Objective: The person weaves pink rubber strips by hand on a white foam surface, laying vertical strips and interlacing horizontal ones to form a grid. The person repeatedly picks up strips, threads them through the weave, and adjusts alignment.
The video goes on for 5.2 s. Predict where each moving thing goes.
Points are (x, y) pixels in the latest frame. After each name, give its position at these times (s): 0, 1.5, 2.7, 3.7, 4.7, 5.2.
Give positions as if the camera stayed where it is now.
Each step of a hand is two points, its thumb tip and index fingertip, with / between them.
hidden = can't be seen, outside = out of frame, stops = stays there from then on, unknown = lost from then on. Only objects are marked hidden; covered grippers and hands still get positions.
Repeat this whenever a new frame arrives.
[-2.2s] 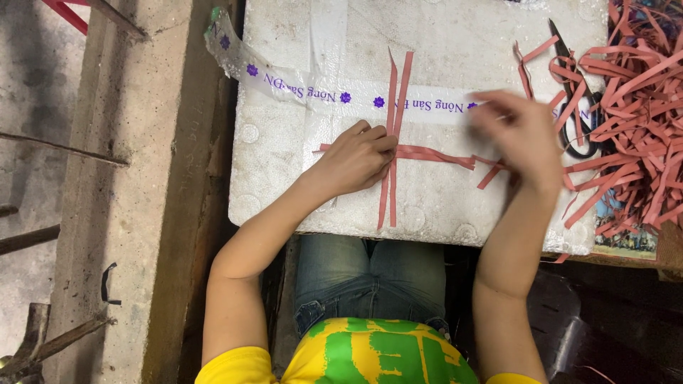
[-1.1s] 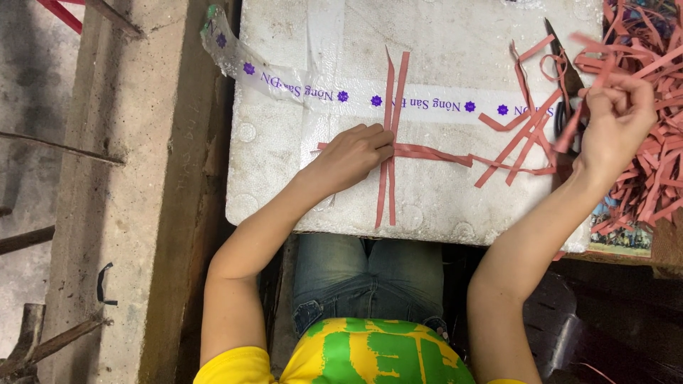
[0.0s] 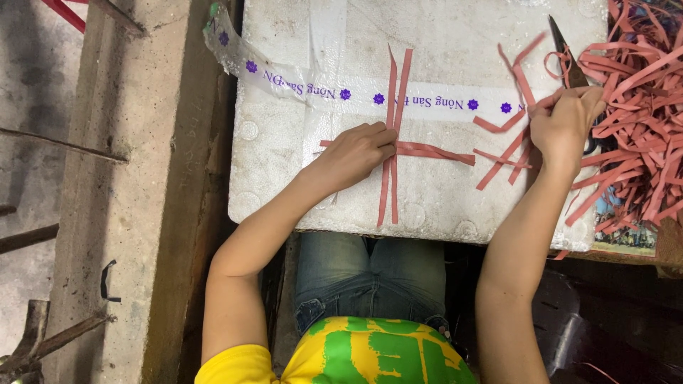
long pink strip with a bent end: (536, 117) (628, 230) (410, 145) (406, 152) (403, 158) (405, 159)
left hand: (378, 147)/(383, 157) (383, 155)/(386, 159) (385, 153)/(396, 155) (380, 154)/(392, 156) (380, 157)/(399, 154) (379, 158)/(398, 155)
right hand: (541, 106)/(548, 113) outside (418, 115)/(420, 103) (405, 166)/(411, 144) (399, 204)/(411, 200) (414, 201)/(411, 209)

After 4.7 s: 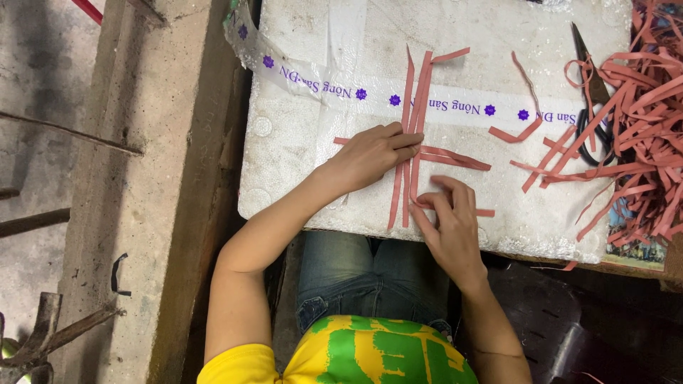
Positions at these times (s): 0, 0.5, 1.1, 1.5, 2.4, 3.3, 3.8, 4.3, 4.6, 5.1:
short straight pink strip: (586, 132) (586, 132) (586, 132) (586, 132) (586, 132) (587, 132) (589, 121) (549, 102) (518, 88) (424, 136)
right hand: (411, 204)/(422, 201) (425, 202)/(422, 210) (412, 205)/(428, 188) (407, 215)/(410, 199) (559, 168)/(557, 167) (562, 134)/(583, 152) (574, 142)/(591, 145) (671, 161)/(673, 164) (494, 132)/(494, 116) (421, 162)/(429, 145)

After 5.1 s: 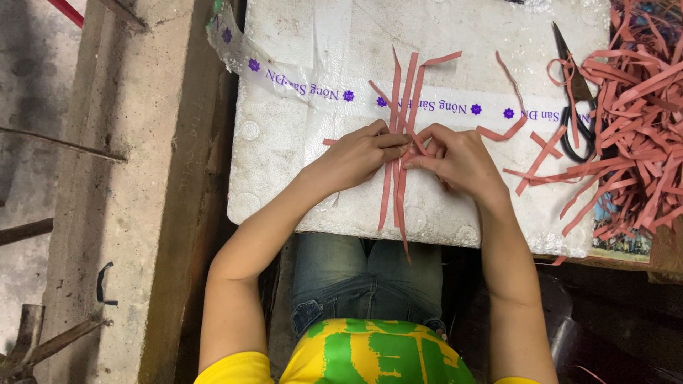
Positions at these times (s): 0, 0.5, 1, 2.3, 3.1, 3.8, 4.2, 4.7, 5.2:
left hand: (387, 159)/(402, 154) (388, 159)/(402, 153) (390, 154)/(400, 154) (406, 161)/(398, 153) (406, 160)/(404, 150) (403, 163)/(406, 147) (405, 165)/(408, 145) (406, 166)/(416, 135) (405, 165)/(413, 139)
right hand: (411, 162)/(418, 145) (408, 161)/(418, 138) (408, 162)/(415, 139) (415, 162)/(414, 167) (413, 161)/(415, 174) (410, 159)/(416, 162) (409, 156)/(413, 149) (405, 157)/(402, 153) (405, 157)/(405, 154)

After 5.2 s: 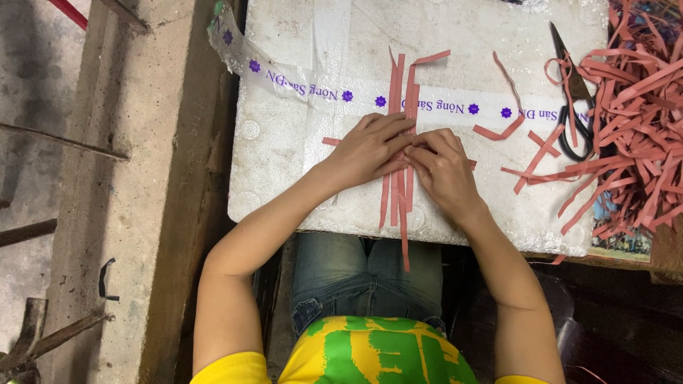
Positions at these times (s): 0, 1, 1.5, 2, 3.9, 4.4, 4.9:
right hand: (406, 158)/(406, 155) (550, 151)/(549, 125) (622, 157)/(646, 159) outside (674, 129)/outside unknown

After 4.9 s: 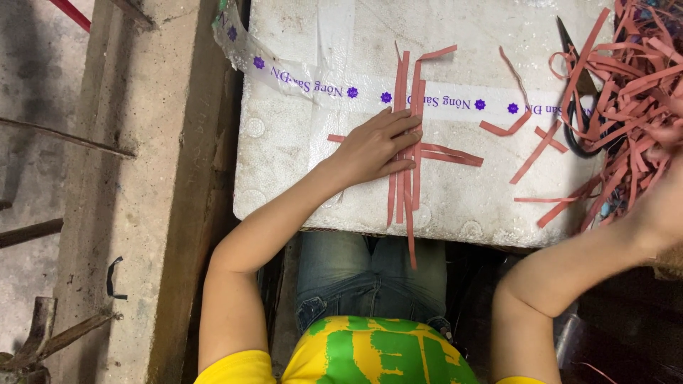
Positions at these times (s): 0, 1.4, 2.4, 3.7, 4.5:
long curved pink strip: hidden (365, 87) (359, 74) (378, 157) (377, 156)
left hand: (412, 164)/(419, 136) (409, 168)/(417, 134) (403, 130)/(407, 111) (390, 184)/(408, 171) (379, 174)/(390, 113)
right hand: (680, 136)/(669, 110) (421, 168)/(401, 157) (419, 166)/(394, 153) (419, 169)/(397, 157) (418, 169)/(393, 154)

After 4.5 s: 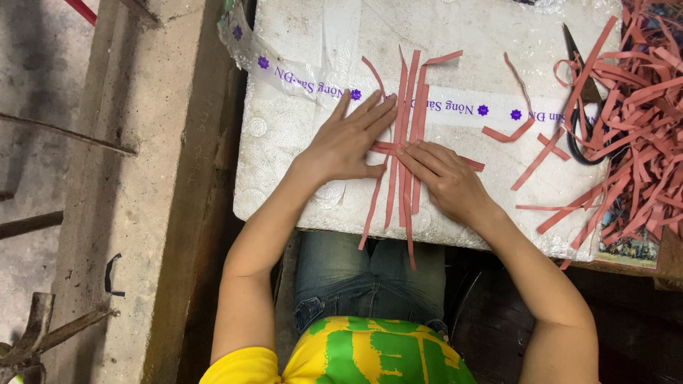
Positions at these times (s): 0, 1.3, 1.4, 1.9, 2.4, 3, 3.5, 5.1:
left hand: (385, 173)/(397, 112) (385, 168)/(401, 105) (385, 168)/(402, 102) (384, 172)/(405, 99) (395, 136)/(409, 105) (390, 136)/(398, 103) (410, 146)/(419, 100) (638, 223)/(656, 235)
right hand: (423, 169)/(398, 153) (422, 169)/(393, 158) (422, 169)/(392, 157) (422, 170)/(391, 159) (424, 170)/(392, 157) (423, 169)/(393, 158) (429, 171)/(393, 160) (404, 199)/(395, 158)

